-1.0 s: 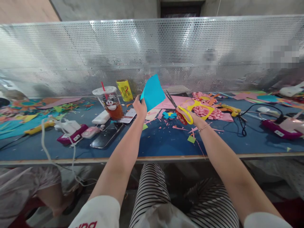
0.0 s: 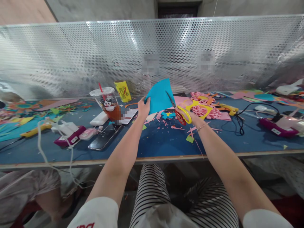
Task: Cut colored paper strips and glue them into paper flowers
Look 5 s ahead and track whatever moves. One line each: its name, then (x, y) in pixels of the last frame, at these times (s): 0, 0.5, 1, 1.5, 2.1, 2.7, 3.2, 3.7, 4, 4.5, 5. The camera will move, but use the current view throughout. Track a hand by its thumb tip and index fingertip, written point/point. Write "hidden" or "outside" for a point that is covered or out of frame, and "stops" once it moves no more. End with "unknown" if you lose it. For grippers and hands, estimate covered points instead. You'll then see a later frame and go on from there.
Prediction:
blue paper sheet: (160, 96) (161, 95) (161, 95) (163, 97) (163, 100) (164, 102) (161, 104) (151, 107) (146, 108) stops
yellow-handled scissors: (177, 110) (177, 106) (177, 106) (178, 106) (180, 105) (181, 105) (182, 104) (177, 109) stops
blue paper strip: hidden hidden hidden hidden hidden hidden hidden hidden (167, 109) (169, 110) (167, 100)
left hand: (150, 97)/(150, 97) (151, 97)/(152, 99) (152, 98)/(152, 98) (154, 98)/(155, 99) (157, 100)/(157, 100) (160, 102)/(158, 103) (158, 104)/(157, 105) unknown
right hand: (175, 107)/(179, 115) (176, 106)/(177, 113) (175, 105)/(176, 112) (175, 105)/(178, 113) (177, 104)/(179, 113) (179, 101)/(181, 112) (180, 101)/(182, 111) (177, 112)/(181, 111) (175, 113)/(178, 109) (174, 112)/(180, 108) unknown

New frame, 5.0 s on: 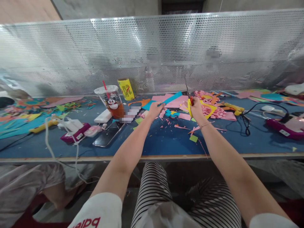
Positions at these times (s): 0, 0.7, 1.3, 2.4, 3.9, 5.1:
yellow-handled scissors: (180, 106) (178, 108) (178, 108) hidden (190, 115) (190, 115)
blue paper strip: (171, 99) (169, 92) (173, 95) (175, 109) hidden (172, 110)
pink and blue paper flower: (171, 114) (171, 114) (171, 114) (171, 114) (168, 118) (167, 119)
left hand: (165, 104)/(164, 110) (163, 99)/(162, 106) (166, 102)/(165, 108) (173, 110)/(173, 110) (165, 111)/(168, 111) (171, 111)/(171, 112)

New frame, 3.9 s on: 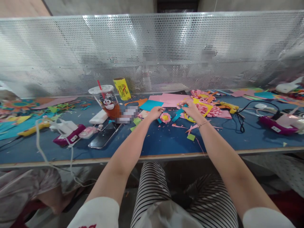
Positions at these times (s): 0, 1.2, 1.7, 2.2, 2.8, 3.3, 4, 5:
yellow hot glue gun: (229, 107) (229, 105) hidden hidden (189, 100) (188, 101) (188, 102) (194, 106)
left hand: (162, 111)/(165, 111) (168, 110)/(168, 112) (168, 110)/(168, 111) (168, 110)/(168, 111) (167, 111)/(168, 113) (169, 112)/(170, 114) (170, 112)/(171, 114) (169, 107)/(168, 107)
right hand: (184, 109)/(181, 106) (231, 103)/(235, 101) unknown

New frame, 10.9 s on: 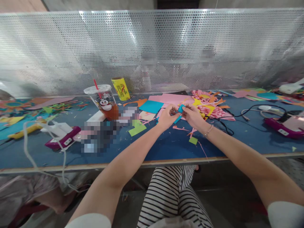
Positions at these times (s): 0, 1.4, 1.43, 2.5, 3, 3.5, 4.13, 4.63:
blue paper strip: (181, 109) (174, 109) (174, 109) (173, 108) (172, 106) (173, 106) (182, 105) (183, 106)
yellow hot glue gun: (203, 110) (193, 98) (192, 98) (191, 100) (221, 100) (226, 103) (235, 110) (235, 110)
left hand: (181, 114)/(177, 111) (175, 112)/(172, 113) (175, 112)/(172, 113) (174, 110)/(171, 112) (172, 110)/(171, 110) (173, 109)/(173, 109) (178, 115)/(183, 110) (165, 113)/(165, 111)
right hand: (183, 108)/(185, 109) (193, 106)/(199, 101) (192, 106)/(198, 101) (194, 107)/(197, 103) (220, 105)/(225, 104) unknown

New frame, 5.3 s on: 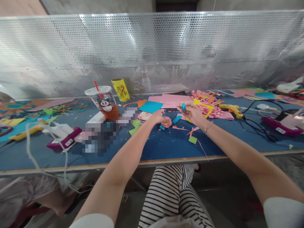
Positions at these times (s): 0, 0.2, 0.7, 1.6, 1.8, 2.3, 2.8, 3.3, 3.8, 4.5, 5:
pink and blue paper flower: (166, 122) (167, 116) (172, 111) (173, 111) (173, 111) (173, 112) (173, 111) (173, 109) (176, 108) (177, 109) (178, 110)
left hand: (167, 122)/(165, 115) (168, 114)/(164, 112) (170, 111)/(167, 110) (172, 112)/(168, 111) (172, 112)/(165, 112) (171, 112)/(167, 112) (172, 112)/(168, 112) (170, 111)/(171, 109) (170, 110)/(173, 110) (172, 111)/(175, 111) (172, 110)/(175, 111)
right hand: (185, 108)/(187, 106) (185, 108)/(187, 106) (181, 109)/(183, 108) (180, 110)/(180, 109) (180, 111)/(180, 109) (180, 111)/(180, 108) (180, 111)/(179, 107) (179, 113)/(178, 107) (183, 113)/(181, 108) (183, 114)/(181, 114) (184, 114)/(182, 110)

